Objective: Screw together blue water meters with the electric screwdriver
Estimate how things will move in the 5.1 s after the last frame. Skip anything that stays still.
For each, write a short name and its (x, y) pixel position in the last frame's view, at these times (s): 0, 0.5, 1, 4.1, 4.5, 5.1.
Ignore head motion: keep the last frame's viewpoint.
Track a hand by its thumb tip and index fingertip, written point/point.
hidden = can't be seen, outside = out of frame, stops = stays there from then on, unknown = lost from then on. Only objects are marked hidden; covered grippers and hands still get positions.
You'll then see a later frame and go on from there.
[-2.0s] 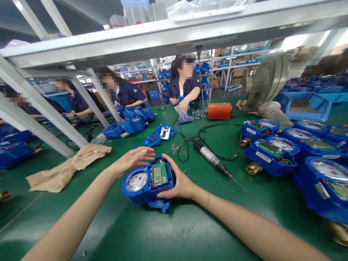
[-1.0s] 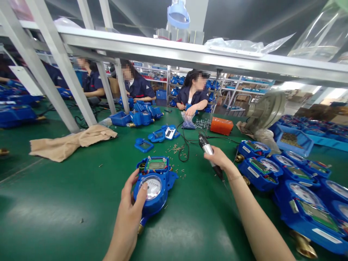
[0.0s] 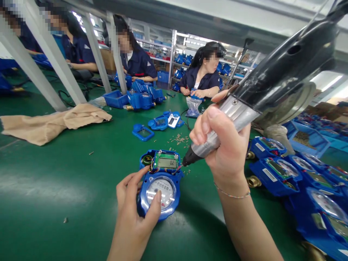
black and silver electric screwdriver: (250, 102) (243, 104) (246, 104) (211, 91) (246, 92) (202, 151)
right hand: (208, 108)/(222, 101) (204, 108)/(218, 103) (208, 116)/(221, 110) (197, 95)/(212, 89) (234, 85)/(242, 82) (197, 153)/(199, 148)

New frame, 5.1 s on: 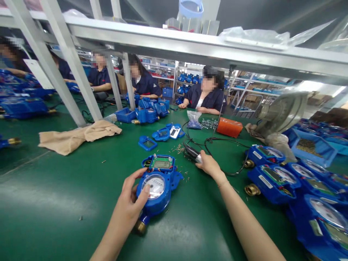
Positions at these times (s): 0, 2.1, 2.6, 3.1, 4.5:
blue water meter with exposed circuit board: (158, 183) (108, 183) (99, 155) (94, 137) (94, 138)
black and silver electric screwdriver: (200, 159) (208, 167) stops
left hand: (149, 182)/(146, 170) (118, 202)/(86, 185) unknown
right hand: (196, 161)/(199, 157) (153, 231)/(143, 220) (165, 181)/(157, 174) (136, 202)/(130, 190) (155, 185)/(148, 184)

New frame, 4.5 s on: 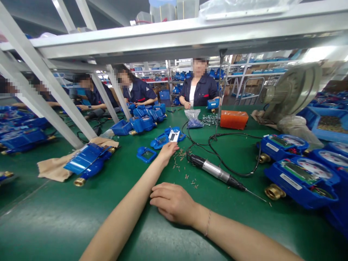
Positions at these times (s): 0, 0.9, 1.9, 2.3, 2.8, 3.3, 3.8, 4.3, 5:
black and silver electric screwdriver: (215, 171) (215, 171) (215, 171) (215, 171) (215, 171) (215, 171) (211, 170) (231, 147) (170, 174)
blue water meter with closed cover: (142, 125) (142, 125) (142, 124) (136, 129) (124, 168) (142, 252) (161, 256) (158, 257) (156, 257)
blue meter cover with white label: (174, 136) (181, 137) stops
left hand: (179, 143)/(178, 142) (149, 141)/(146, 139) (144, 128)/(128, 120) (146, 135)/(124, 128) (135, 175)/(99, 165) (125, 260)/(143, 185) (138, 231)/(154, 194) (148, 227)/(149, 199) (151, 225)/(151, 201)
right hand: (154, 208)/(148, 207) (153, 172)/(152, 166) (148, 167)/(145, 159) (149, 166)/(147, 161) (156, 169)/(151, 163) outside/(170, 220) (209, 173)/(206, 162) (214, 148)/(218, 146) (133, 199)/(143, 183)

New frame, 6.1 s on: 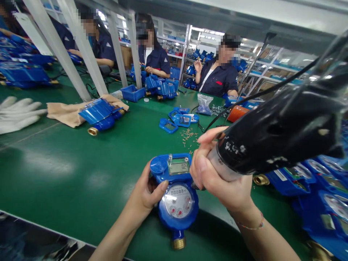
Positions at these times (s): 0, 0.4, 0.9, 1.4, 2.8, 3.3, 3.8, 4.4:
black and silver electric screwdriver: (261, 138) (243, 133) (246, 135) (269, 125) (187, 141) (188, 145) (189, 142) hidden
blue water meter with closed cover: (176, 191) (177, 192) (176, 193) (177, 191) hidden hidden (178, 202) (175, 190)
left hand: (170, 179)/(164, 159) (173, 178)/(165, 160) (172, 178)/(165, 161) (171, 199)/(151, 176) unknown
right hand: (193, 156)/(203, 142) (193, 156)/(204, 149) (196, 157)/(205, 153) (211, 152)/(223, 139) (142, 158)/(155, 148) (138, 163)/(156, 155) (144, 169)/(164, 154) unknown

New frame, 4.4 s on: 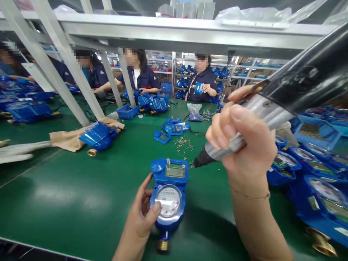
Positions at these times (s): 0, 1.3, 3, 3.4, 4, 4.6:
black and silver electric screwdriver: (269, 109) (216, 126) (142, 127) (138, 124) (198, 105) (212, 163)
blue water meter with closed cover: (169, 194) (168, 190) hidden (167, 191) (173, 199) (172, 201)
left hand: (159, 197)/(149, 176) (153, 192)/(154, 170) unknown
right hand: (223, 111)/(236, 103) (192, 136)/(197, 133) (122, 133)/(130, 127) (119, 134)/(128, 127) (180, 115)/(186, 110) (201, 160)/(204, 154)

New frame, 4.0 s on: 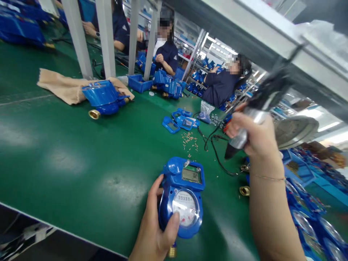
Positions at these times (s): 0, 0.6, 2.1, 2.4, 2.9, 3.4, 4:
black and silver electric screwdriver: (254, 116) (217, 171) (220, 173) stops
blue water meter with closed cover: (182, 197) (181, 199) (181, 171) (181, 171) (177, 159) (175, 164) (179, 163)
left hand: (174, 207)/(159, 178) (185, 188)/(171, 168) (181, 182)/(192, 145) (177, 184)/(187, 147) (152, 161)/(146, 134) (171, 166)/(165, 158) (176, 151)/(168, 136)
right hand: (229, 118)/(235, 114) (207, 164)/(212, 159) (186, 197)/(203, 166) (183, 201)/(200, 161) (191, 167)/(197, 150) unknown

